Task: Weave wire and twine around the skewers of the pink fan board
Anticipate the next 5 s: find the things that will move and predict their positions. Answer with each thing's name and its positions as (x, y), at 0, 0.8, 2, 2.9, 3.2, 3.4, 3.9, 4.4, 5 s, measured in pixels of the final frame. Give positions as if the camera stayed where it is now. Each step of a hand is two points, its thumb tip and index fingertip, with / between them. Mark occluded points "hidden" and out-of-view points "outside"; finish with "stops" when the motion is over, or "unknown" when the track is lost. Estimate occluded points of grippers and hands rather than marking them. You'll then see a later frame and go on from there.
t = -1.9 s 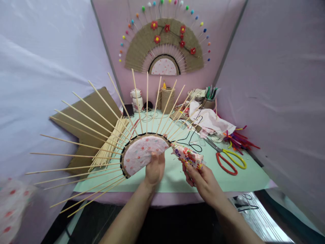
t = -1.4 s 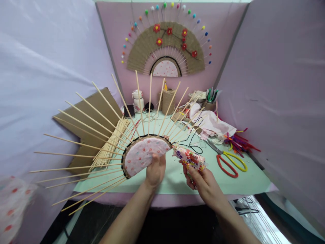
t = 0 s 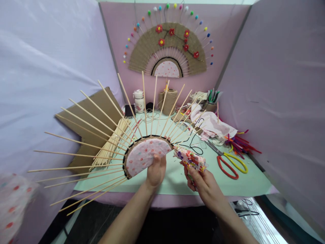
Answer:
pink fan board with skewers: (146, 154) (147, 154) (145, 151) (146, 141) (153, 143) (154, 146) (164, 145) (164, 146) (155, 145)
floral glue gun: (191, 161) (192, 161) (192, 163) (206, 162) (211, 164) stops
left hand: (155, 153)/(164, 140) (155, 153)/(164, 140) (154, 151)/(161, 138) (147, 138)/(160, 137) (155, 141)/(167, 140) (158, 145)/(169, 142) (170, 147)/(176, 145) (173, 147)/(176, 147) (167, 145)/(168, 144)
right hand: (189, 166)/(186, 174) (188, 166)/(185, 174) (189, 169)/(184, 172) (208, 165)/(210, 161) (201, 157)/(198, 151) (195, 150)/(193, 147) (191, 152)/(191, 151) (189, 154)/(190, 154) (205, 156)/(203, 148)

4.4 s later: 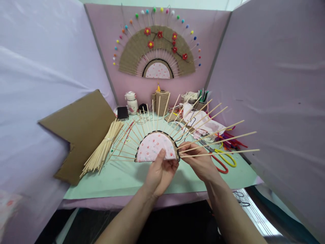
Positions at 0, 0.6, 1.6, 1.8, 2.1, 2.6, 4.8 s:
pink fan board with skewers: (156, 146) (146, 146) (146, 154) (145, 153) (151, 139) (160, 139) (87, 90)
black cord: (182, 141) (184, 145) (183, 142) (183, 142) (184, 143) (181, 154) (163, 88)
left hand: (164, 147)/(167, 147) (157, 145)/(160, 145) (161, 153)/(161, 149) (159, 151)/(160, 148) (159, 142)/(163, 141) (170, 140)/(172, 142) (88, 85)/(42, 57)
right hand: (179, 153)/(181, 153) (194, 154)/(192, 146) (179, 161)/(180, 151) (183, 163)/(191, 158) (191, 155)/(189, 155) (187, 138)/(186, 127) (176, 96)/(182, 101)

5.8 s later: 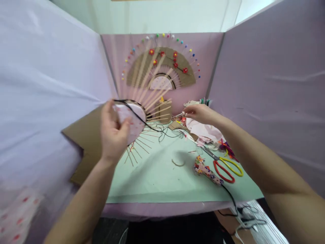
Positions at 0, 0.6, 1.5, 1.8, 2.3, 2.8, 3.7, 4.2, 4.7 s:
pink fan board with skewers: hidden (145, 121) (131, 146) (133, 152) (132, 159) (132, 160) (133, 158) (135, 158) (143, 162)
black cord: (161, 131) (157, 126) (192, 107) (193, 97) (186, 103) (187, 110) (172, 132) (171, 141) (170, 149)
right hand: (185, 117)/(183, 115) (151, 122)/(154, 124) (207, 100)/(204, 106) (207, 87)/(204, 93) (193, 94)/(194, 99) (197, 103)/(195, 109) (174, 133)/(176, 136) unknown

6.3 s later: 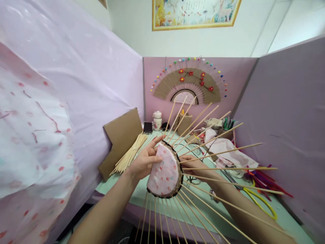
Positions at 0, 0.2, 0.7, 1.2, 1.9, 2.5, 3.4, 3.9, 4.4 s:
pink fan board with skewers: (165, 171) (163, 172) (163, 174) (162, 175) (155, 171) (153, 172) (158, 176) stops
black cord: (189, 169) (189, 170) (183, 151) (184, 151) (193, 129) (195, 132) (187, 145) (184, 151) (187, 149)
left hand: (163, 159)/(164, 136) (163, 158)/(165, 138) (163, 145)/(164, 144) (167, 148)/(164, 146) (162, 147)/(156, 146) (158, 147)/(154, 147) (153, 148)/(156, 146) (151, 150)/(153, 144) (155, 150)/(154, 146)
right hand: (177, 160)/(179, 167) (180, 158)/(181, 163) (183, 151)/(183, 157) (185, 150)/(184, 156) (201, 121)/(206, 126) (202, 127)/(206, 132) unknown

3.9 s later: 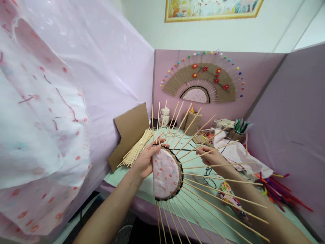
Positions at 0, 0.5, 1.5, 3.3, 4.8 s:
black cord: (194, 150) (197, 149) (202, 125) hidden (199, 165)
left hand: (162, 146)/(163, 141) (165, 147)/(164, 142) (172, 148)/(164, 143) (159, 155)/(171, 145) (159, 154)/(171, 149)
right hand: (196, 150)/(199, 154) (201, 147)/(204, 152) (210, 116)/(215, 122) unknown

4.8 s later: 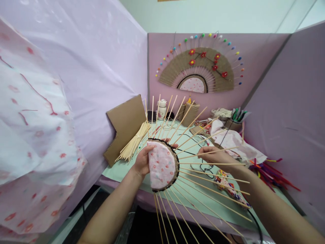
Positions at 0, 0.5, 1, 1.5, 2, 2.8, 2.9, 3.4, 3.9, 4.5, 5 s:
pink fan board with skewers: (162, 165) (160, 165) (160, 165) (153, 167) (153, 166) (151, 166) (150, 166) (147, 159) (153, 161) (153, 159) (160, 158)
black cord: (196, 155) (206, 147) (205, 129) (192, 171) (175, 186) (204, 146) (206, 147) (189, 165) (171, 185) (187, 175) (186, 176)
left hand: (155, 146)/(168, 141) (154, 145)/(166, 140) (154, 145)/(164, 141) (146, 148)/(155, 142) (143, 154)/(158, 149) (142, 153)/(157, 150) (141, 153)/(157, 150) (139, 146)/(150, 140) (145, 147)/(157, 142) (144, 144)/(157, 140) (150, 145)/(159, 137)
right hand: (196, 154)/(200, 158) (214, 146)/(215, 148) (217, 121)/(218, 126) (196, 172)/(202, 178) (180, 191)/(185, 196) (215, 143)/(214, 140) (218, 144)/(218, 141) (195, 169)/(197, 174) (173, 196)/(179, 200) (188, 178)/(192, 183) (187, 180)/(192, 187)

